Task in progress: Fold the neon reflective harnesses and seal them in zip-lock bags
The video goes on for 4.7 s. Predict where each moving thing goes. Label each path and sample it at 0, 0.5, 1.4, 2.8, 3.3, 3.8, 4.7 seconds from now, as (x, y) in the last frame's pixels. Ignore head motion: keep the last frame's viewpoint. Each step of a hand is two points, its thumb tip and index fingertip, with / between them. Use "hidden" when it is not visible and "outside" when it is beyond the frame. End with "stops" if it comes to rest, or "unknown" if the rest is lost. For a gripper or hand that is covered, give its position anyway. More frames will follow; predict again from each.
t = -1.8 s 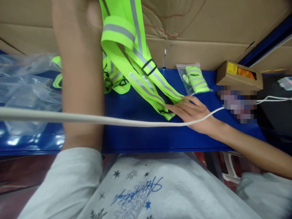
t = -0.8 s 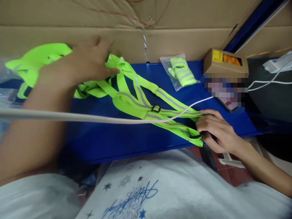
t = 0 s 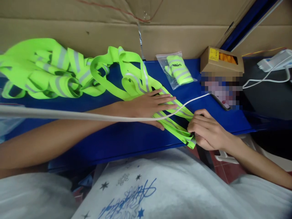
neon reflective harness: (144, 90) (144, 88) (146, 89) (151, 80) (155, 85) (161, 85) (160, 79)
left hand: (163, 131)/(177, 107) (167, 113)/(177, 104) (173, 117)/(180, 105) (166, 110)/(174, 104) (168, 113)/(178, 106) (164, 116)/(175, 107) (160, 104)/(171, 96)
right hand: (196, 130)/(192, 136) (183, 126)/(179, 127) (178, 143)/(177, 131) (160, 120)/(161, 116) (165, 136)/(160, 122) (162, 119)/(157, 113) (156, 110)/(153, 105)

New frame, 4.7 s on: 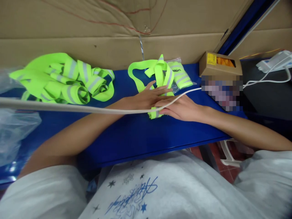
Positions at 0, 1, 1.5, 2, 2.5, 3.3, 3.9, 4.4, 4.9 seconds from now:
neon reflective harness: (161, 84) (155, 93) (154, 97) (152, 100) (152, 99) (151, 98) (146, 95) (147, 91) (149, 93)
left hand: (161, 108)/(172, 99) (159, 108)/(168, 96) (162, 95)/(170, 93) (165, 96)/(168, 83) (159, 86)/(161, 81) (158, 87)/(163, 76) (156, 78)/(161, 75) (156, 79)/(159, 72) (154, 78)/(157, 75)
right hand: (158, 114)/(155, 109) (157, 123)/(151, 96) (159, 120)/(153, 105) (158, 123)/(152, 109) (156, 123)/(150, 111) (144, 100)/(151, 102) (147, 112)/(141, 93) (141, 91)/(147, 94) (141, 87)/(143, 86)

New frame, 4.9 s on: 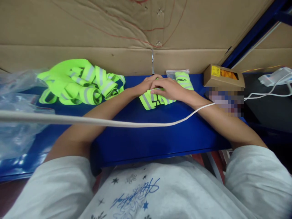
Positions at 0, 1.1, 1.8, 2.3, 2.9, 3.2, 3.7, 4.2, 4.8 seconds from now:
neon reflective harness: (155, 99) (150, 88) (153, 100) (161, 112) (158, 111) (163, 106) (166, 103) (166, 114) (169, 122)
clear zip-lock bag: (25, 131) (25, 131) (25, 131) (25, 131) (25, 131) (76, 120) (144, 105) (145, 110) (143, 116)
left hand: (161, 85)/(163, 82) (156, 79)/(156, 81) (156, 101)/(161, 81) (164, 112)/(160, 95) (87, 100)/(68, 83) unknown
right hand: (149, 92)/(151, 92) (145, 85)/(151, 81) (144, 94)/(152, 95) (154, 118)/(153, 95) (155, 113)/(154, 102) (158, 108)/(158, 98) (161, 102)/(164, 95) (162, 117)/(159, 111) (160, 122)/(164, 118)

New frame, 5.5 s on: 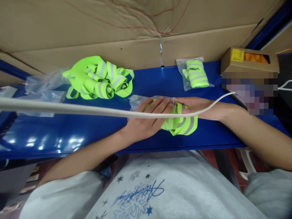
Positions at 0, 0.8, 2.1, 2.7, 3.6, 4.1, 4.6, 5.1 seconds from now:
neon reflective harness: (176, 119) (169, 110) (161, 109) (156, 114) (146, 112) (139, 111) stops
clear zip-lock bag: (150, 107) (149, 105) (145, 109) (141, 112) (142, 112) (139, 112) (139, 112) (141, 112)
left hand: (165, 120)/(174, 108) (168, 122)/(173, 98) (165, 122)/(167, 94) (165, 127)/(167, 103) (166, 126)/(164, 102) (166, 129)/(166, 106) (159, 116)/(164, 111) (164, 126)/(171, 110)
right hand: (174, 118)/(161, 112) (167, 112)/(169, 98) (172, 131)/(163, 107) (167, 120)/(163, 114) (168, 127)/(158, 117) (161, 119)/(157, 120) (159, 132)/(154, 124) (162, 127)/(161, 122)

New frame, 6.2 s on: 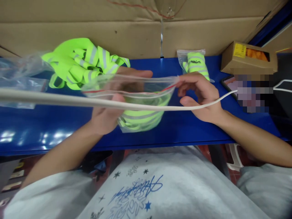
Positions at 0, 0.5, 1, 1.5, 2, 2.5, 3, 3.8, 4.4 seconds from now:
neon reflective harness: (141, 113) (160, 119) (160, 118) (162, 119) (162, 118) (163, 120) (164, 121) (165, 123) (165, 126)
clear zip-lock bag: (137, 102) (158, 114) (159, 114) (160, 115) (161, 115) (162, 117) (163, 118) (164, 120) (164, 124)
left hand: (125, 93)/(150, 77) (153, 90)/(155, 96) (154, 93)/(154, 93) (154, 90)/(152, 92) (155, 94)/(153, 93) (158, 96)/(155, 94) (158, 96)/(155, 94) (160, 95)/(157, 97) (161, 101)/(158, 99)
right hand: (180, 100)/(173, 82) (173, 89)/(176, 92) (172, 89)/(179, 92) (172, 90)/(180, 91) (174, 91)/(180, 92) (176, 93)/(181, 92) (171, 93)/(176, 93) (171, 96)/(175, 96) (167, 100)/(170, 99)

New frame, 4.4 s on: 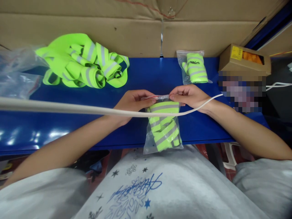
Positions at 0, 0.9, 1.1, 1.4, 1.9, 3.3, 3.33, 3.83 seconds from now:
neon reflective harness: (164, 125) (162, 131) (163, 132) (164, 131) (165, 132) (164, 137) (164, 137) (160, 127)
clear zip-lock bag: (163, 123) (161, 128) (161, 129) (162, 128) (161, 130) (160, 135) (160, 135) (157, 123)
left hand: (160, 100)/(157, 99) (163, 104)/(159, 105) (163, 103)/(160, 105) (163, 103)/(157, 106) (158, 106)/(158, 107) (161, 109)/(157, 111) (161, 109)/(157, 111) (158, 99)/(153, 100)
right hand: (166, 99)/(169, 99) (162, 107)/(166, 106) (162, 106)/(167, 106) (163, 105)/(166, 105) (164, 107)/(166, 106) (161, 110)/(165, 110) (161, 110)/(165, 110) (167, 102)/(169, 102)

